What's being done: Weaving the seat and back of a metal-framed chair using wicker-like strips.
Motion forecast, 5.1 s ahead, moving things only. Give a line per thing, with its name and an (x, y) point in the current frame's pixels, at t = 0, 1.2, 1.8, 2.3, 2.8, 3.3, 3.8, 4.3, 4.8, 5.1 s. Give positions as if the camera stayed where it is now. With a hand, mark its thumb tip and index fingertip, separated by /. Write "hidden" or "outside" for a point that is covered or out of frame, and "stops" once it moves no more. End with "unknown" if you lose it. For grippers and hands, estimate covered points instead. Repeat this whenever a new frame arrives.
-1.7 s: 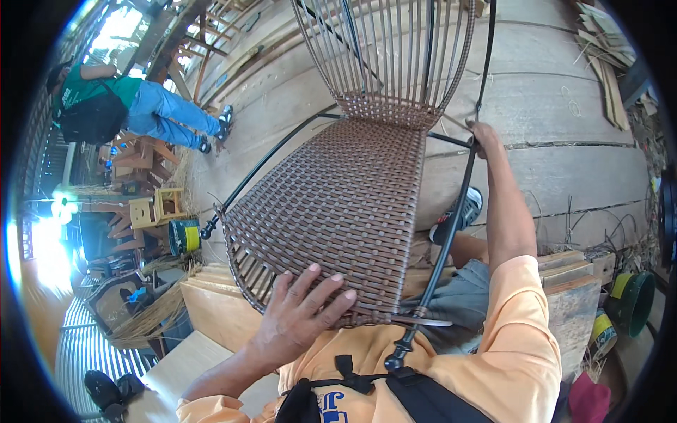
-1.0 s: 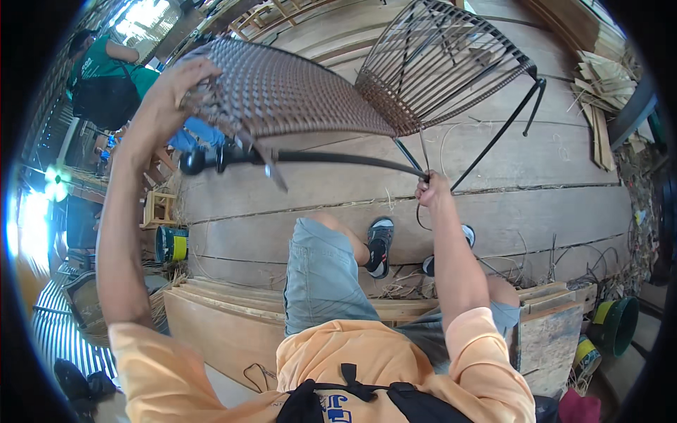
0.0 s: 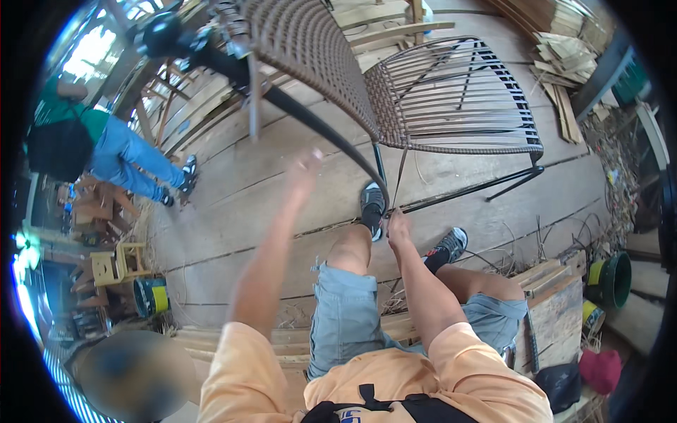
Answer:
metal-framed brown wicker chair: (370, 106) (363, 111) (358, 112) (362, 116) (355, 112) (368, 108) (373, 108) (375, 112) (349, 117) (367, 116)
loose brown wicker strip: (400, 182) (401, 161) (421, 214) (423, 216) (407, 189) (418, 182) (387, 166) (415, 162) (402, 169) (440, 219)
left hand: (314, 150)/(311, 155) (396, 165)/(392, 187) (397, 158)/(390, 182) (387, 149)/(384, 156) (385, 141)/(385, 133) (392, 153)/(392, 147) (384, 161)/(386, 157) (378, 156)/(394, 162) (376, 172)/(376, 176) (386, 157)/(380, 179)
right hand: (393, 210)/(389, 215) (413, 154)/(412, 145) (406, 157)/(408, 146) (420, 166)/(421, 158) (408, 149)/(400, 151) (421, 151)/(419, 158) (397, 142)/(395, 131) (403, 173)/(395, 178) (395, 172)/(387, 181) (427, 219)/(421, 223)

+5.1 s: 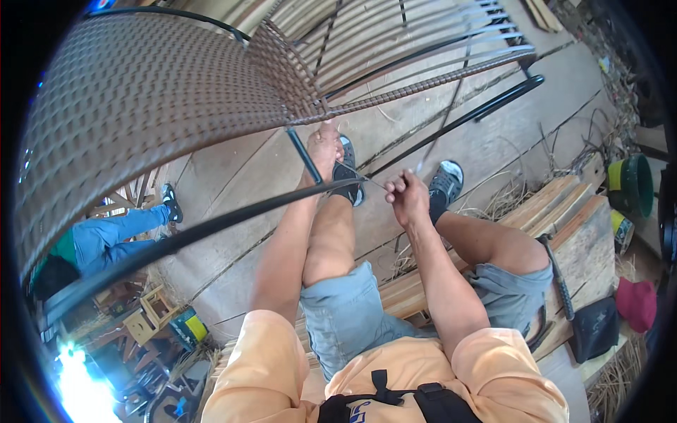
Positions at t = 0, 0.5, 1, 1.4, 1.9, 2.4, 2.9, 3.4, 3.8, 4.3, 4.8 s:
metal-framed brown wicker chair: (267, 85) (279, 79) (262, 91) (260, 92) (261, 88) (260, 97) (279, 104) (279, 111) (281, 104) stops
loose brown wicker strip: (421, 165) (409, 189) (381, 165) (335, 115) (393, 115) (408, 123) (459, 202) (489, 240) (482, 264) (492, 275) (372, 178)
left hand: (327, 115)/(331, 142) (337, 110)/(345, 134) (299, 123)/(298, 108) (271, 122)/(279, 108) (285, 102)/(316, 86) (286, 102)/(310, 87) (333, 211)/(334, 201) (284, 176)/(260, 156) (294, 161)/(263, 156) (357, 184)/(394, 191) (390, 226)/(389, 220)
right hand: (408, 168)/(401, 175) (428, 174)/(422, 183) (345, 104)/(337, 79) (326, 105)/(326, 93) (394, 142)/(379, 143) (410, 156)/(396, 165) (443, 232)/(431, 242) (465, 257)/(452, 266) (462, 276)/(452, 292) (490, 323)/(479, 334) (450, 201)/(443, 188)

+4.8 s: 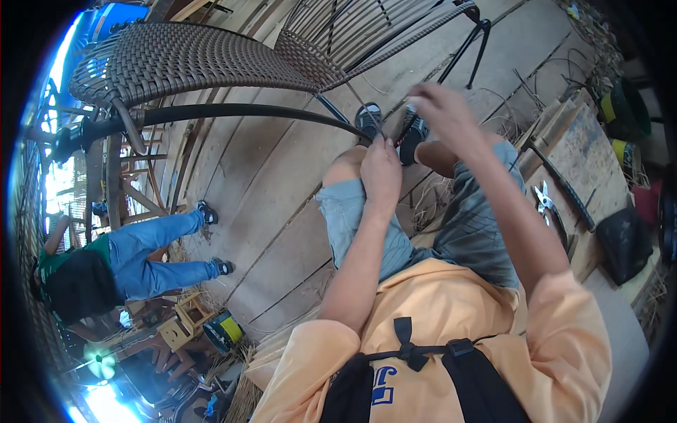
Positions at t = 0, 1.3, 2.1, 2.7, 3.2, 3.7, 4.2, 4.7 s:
loose brown wicker strip: (365, 108) (393, 161) (361, 61) (362, 55) (434, 27) (358, 88) (365, 103) (366, 96)
left hand: (386, 141)/(386, 141) (346, 83)/(359, 67) (361, 84)/(355, 71) (359, 82)/(361, 68) (358, 87)/(355, 74) (359, 87)/(341, 66) (350, 95)/(354, 76) (354, 87)/(353, 71)
right hand: (417, 99)/(415, 98) (366, 95)/(362, 98) (367, 57)/(371, 56) (370, 27)/(369, 21) (370, 95)/(372, 89) (361, 93)/(362, 107) (368, 106)/(373, 128) (369, 116)/(378, 136)

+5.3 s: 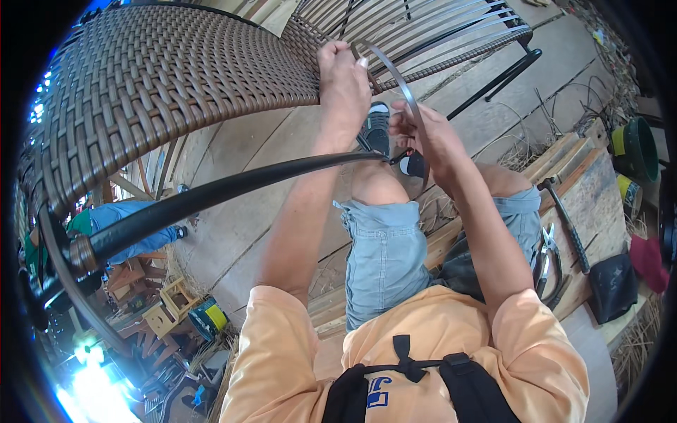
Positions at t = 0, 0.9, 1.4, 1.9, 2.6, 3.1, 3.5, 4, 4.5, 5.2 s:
loose brown wicker strip: (402, 87) (460, 92) (450, 83) (429, 77) (437, 80) (409, 75) (427, 67) (398, 77) (419, 87) (447, 83)
left hand: (361, 62)/(357, 58) (411, 64)/(408, 58) (405, 54)/(410, 38) (375, 44)/(376, 39) (391, 43)/(401, 35) (375, 37)/(361, 35) (380, 29)/(369, 28) (360, 51)/(354, 48) (354, 62)/(353, 54) (350, 67)/(352, 59)
right hand: (413, 99)/(393, 108) (373, 86)/(377, 84) (372, 76)/(379, 76) (369, 79)/(374, 77) (367, 79)/(372, 73) (365, 81)/(368, 79) (368, 82)/(374, 88) (388, 82)/(377, 60) (379, 75)/(366, 75) (399, 93)/(388, 69)

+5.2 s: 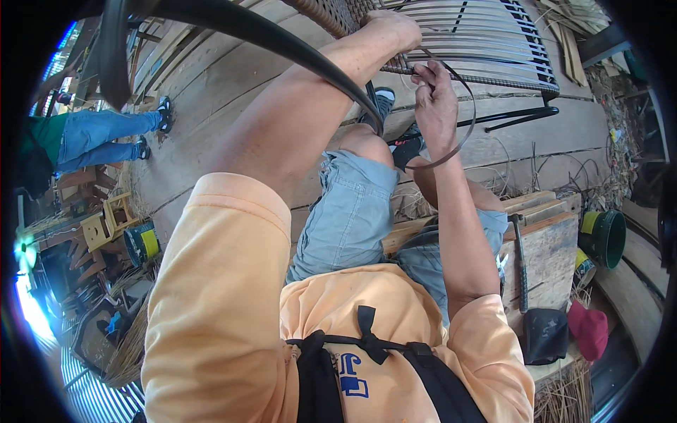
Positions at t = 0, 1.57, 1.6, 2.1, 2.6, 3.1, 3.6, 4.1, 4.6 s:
metal-framed brown wicker chair: (354, 21) (343, 12) (343, 12) outside outside (320, 40) (414, 92) (406, 102) (416, 98)
loose brown wicker strip: (470, 97) (463, 72) (463, 72) (463, 72) (463, 72) (463, 72) (463, 72) (463, 72) (415, 92)
left hand: (393, 45)/(396, 39) (287, 49)/(301, 53) (238, 53)/(249, 57) unknown
right hand: (426, 85)/(427, 61) (546, 164)/(544, 146) (567, 163)/(568, 138) unknown

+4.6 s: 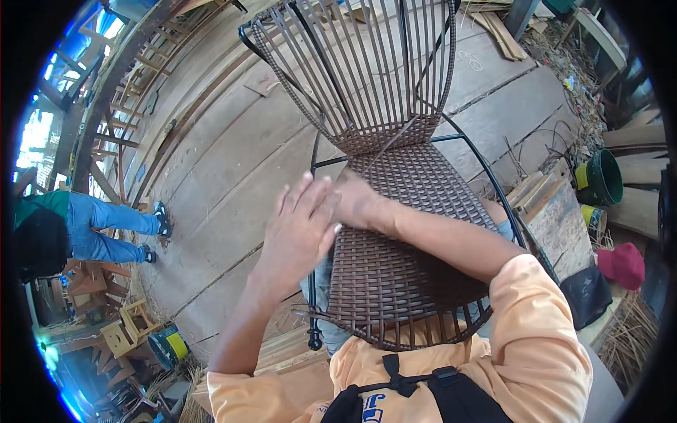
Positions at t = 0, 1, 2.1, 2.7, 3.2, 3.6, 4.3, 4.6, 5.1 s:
loose brown wicker strip: (391, 143) (455, 113) (430, 80) (425, 81) (458, 96) (457, 95) (431, 86) (415, 83) (422, 83)
left hand: (341, 230)/(338, 200) (411, 101)/(400, 102) (398, 78)/(400, 67) (398, 81)/(400, 76) (395, 100)/(382, 89) (394, 96)/(383, 97) (364, 102)/(354, 99) (350, 101)/(342, 99) (364, 98)/(354, 97)
right hand: (328, 205)/(318, 200) (475, 135)/(471, 117) (442, 89)/(446, 94) (433, 91)/(433, 93) (480, 109)/(478, 110) (487, 109)/(485, 110) (462, 95)/(461, 95) (449, 88)/(448, 88) (465, 91)/(464, 91)

